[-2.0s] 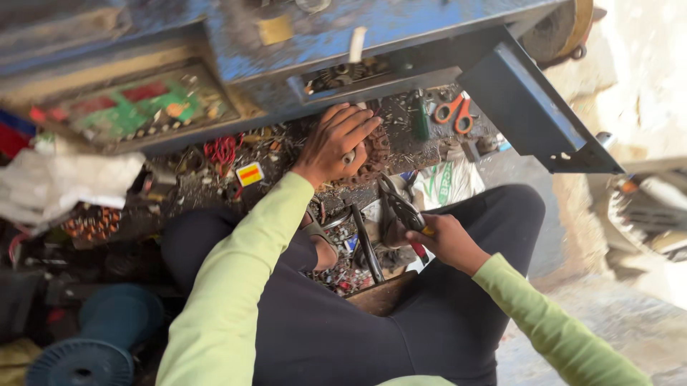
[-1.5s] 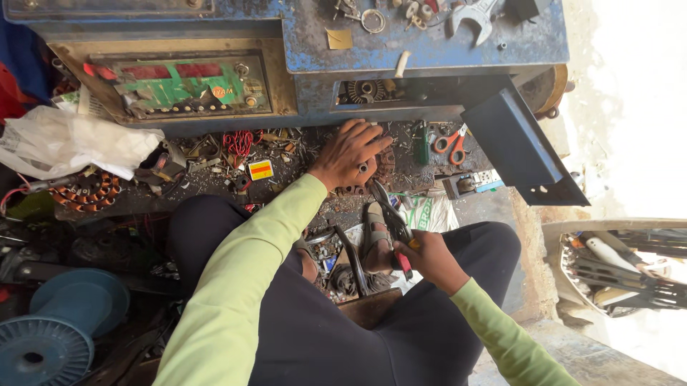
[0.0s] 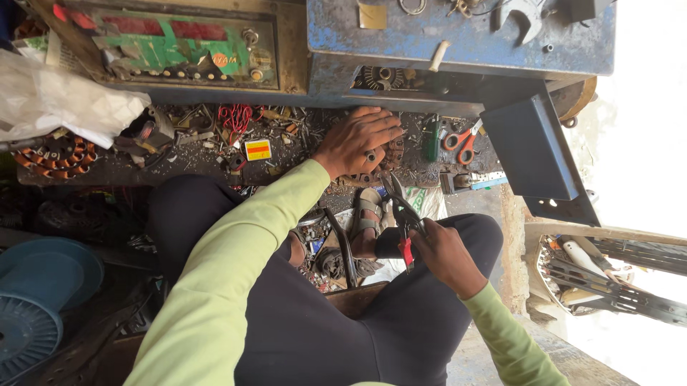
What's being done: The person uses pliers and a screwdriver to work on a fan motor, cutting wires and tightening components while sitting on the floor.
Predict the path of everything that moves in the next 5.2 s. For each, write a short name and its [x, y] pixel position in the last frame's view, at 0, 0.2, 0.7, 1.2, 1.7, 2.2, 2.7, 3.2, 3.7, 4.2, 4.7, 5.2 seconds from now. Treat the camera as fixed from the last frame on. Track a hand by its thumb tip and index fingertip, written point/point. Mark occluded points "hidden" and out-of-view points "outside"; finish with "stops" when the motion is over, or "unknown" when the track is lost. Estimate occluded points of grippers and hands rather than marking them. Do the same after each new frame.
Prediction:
cutting pliers with red and yellow handles: [407, 220] [408, 217] [395, 204] [395, 203] [393, 213] [386, 212] [387, 205] [386, 206] [401, 228] [387, 224] [388, 215] [389, 206]
left hand: [379, 149]/[399, 129] [379, 148]/[399, 129] [377, 151]/[395, 129] [371, 151]/[391, 130] [371, 149]/[390, 129] [371, 144]/[389, 127] [368, 140]/[385, 125] [368, 139]/[386, 123] [376, 143]/[393, 124] [382, 144]/[392, 124] [373, 145]/[392, 129] [373, 150]/[390, 128]
right hand: [411, 232]/[426, 240] [412, 229]/[426, 236] [395, 211]/[407, 209] [394, 216]/[407, 217] [394, 238]/[387, 226] [373, 222]/[385, 219] [383, 221]/[392, 220] [378, 220]/[380, 218] [391, 243]/[408, 247] [384, 242]/[395, 255] [380, 226]/[384, 236] [384, 221]/[395, 224]

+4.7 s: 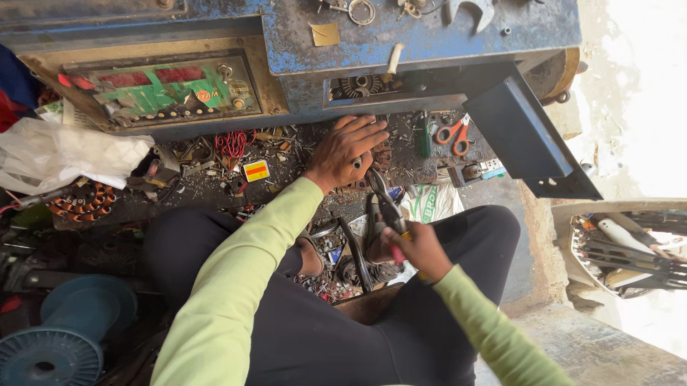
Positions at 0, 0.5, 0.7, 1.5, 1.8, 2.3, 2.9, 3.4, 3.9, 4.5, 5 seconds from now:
right hand: [385, 230]/[391, 239] [390, 225]/[403, 226] [397, 229]/[411, 231] [410, 245]/[409, 238] [392, 233]/[408, 236] [397, 231]/[405, 234] [382, 238]/[395, 233] [386, 230]/[406, 233] [402, 225]/[404, 225] [389, 230]/[400, 221] [387, 235]/[379, 220]

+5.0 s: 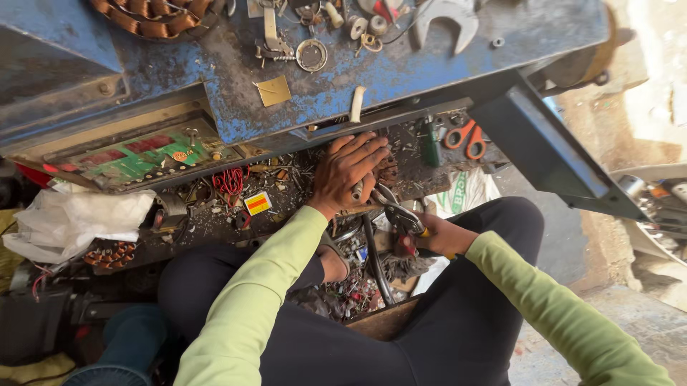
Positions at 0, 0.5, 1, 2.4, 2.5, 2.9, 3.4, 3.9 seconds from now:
cutting pliers with red and yellow handles: [407, 219] [409, 213] [435, 244] [422, 227] [425, 229] [426, 219] [407, 219] [413, 226]
left hand: [367, 172]/[383, 149] [366, 165]/[386, 143] [387, 176]/[384, 128] [377, 176]/[392, 142] [378, 177]/[394, 143] [378, 171]/[391, 144] [376, 174]/[390, 142] [371, 176]/[389, 145]
right hand: [406, 243]/[397, 227] [409, 224]/[411, 206] [423, 265]/[439, 265] [423, 247]/[443, 249] [423, 246]/[442, 249] [427, 236]/[444, 239] [404, 237]/[405, 218] [411, 247]/[412, 219]

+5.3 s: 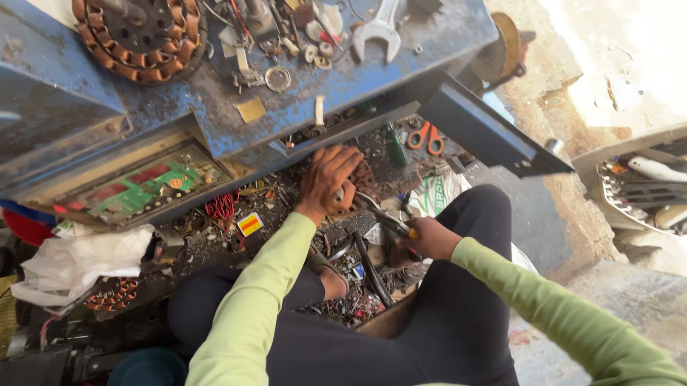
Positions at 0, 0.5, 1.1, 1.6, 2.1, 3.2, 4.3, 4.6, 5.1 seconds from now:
left hand: [349, 182]/[357, 152] [350, 179]/[360, 151] [349, 177]/[357, 148] [362, 186]/[360, 148] [352, 178]/[363, 148] [354, 174]/[362, 146] [363, 182]/[366, 160] [354, 182]/[361, 162] [355, 190]/[363, 159]
right hand: [397, 243]/[405, 231] [397, 241]/[399, 226] [392, 249]/[404, 228] [413, 230]/[412, 214] [395, 243]/[403, 222] [395, 227]/[405, 223] [403, 236]/[403, 225] [403, 228]/[400, 218] [400, 233]/[403, 224]

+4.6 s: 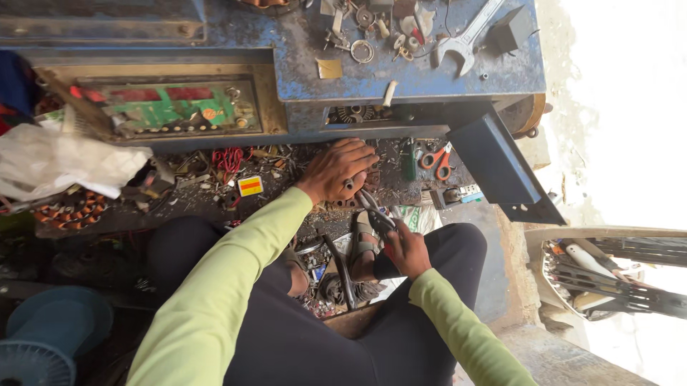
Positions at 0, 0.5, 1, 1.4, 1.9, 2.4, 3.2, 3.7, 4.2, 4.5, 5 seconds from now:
cutting pliers with red and yellow handles: [381, 222] [383, 221] [378, 220] [388, 231] [395, 227] [392, 224] [389, 225] [374, 233] stops
left hand: [361, 175]/[373, 158] [358, 183]/[375, 156] [363, 181]/[377, 155] [362, 182]/[378, 157] [372, 185]/[376, 153] [353, 171]/[373, 150] [351, 173]/[371, 155] [354, 174]/[371, 155] [350, 167]/[366, 149] [345, 172]/[365, 152] [351, 168]/[366, 150]
right hand: [391, 232]/[390, 222] [390, 236]/[394, 229] [382, 228]/[388, 216] [388, 255]/[385, 246] [388, 240]/[408, 239] [388, 242]/[393, 243] [389, 251]/[391, 249] [369, 245]/[383, 244] [379, 253]/[384, 242] [386, 250]/[386, 240] [386, 255]/[369, 242]

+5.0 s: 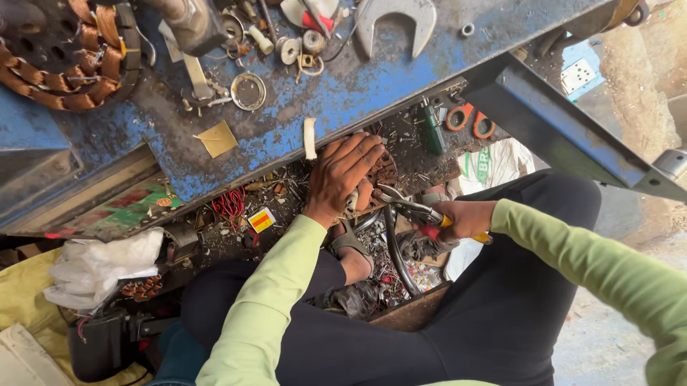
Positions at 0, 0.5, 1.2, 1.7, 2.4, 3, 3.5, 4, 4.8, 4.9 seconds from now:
cutting pliers with red and yellow handles: [425, 213] [426, 211] [407, 222] [414, 206] [406, 218] [417, 207] [411, 209] [408, 211] [432, 219] [450, 224]
right hand: [440, 241]/[418, 229] [437, 240]/[429, 229] [401, 238]/[418, 222] [433, 232]/[422, 208] [404, 233]/[416, 218] [419, 229]/[430, 216] [402, 230]/[419, 226] [399, 228]/[424, 226] [428, 239]/[443, 246] [443, 246]/[441, 251]

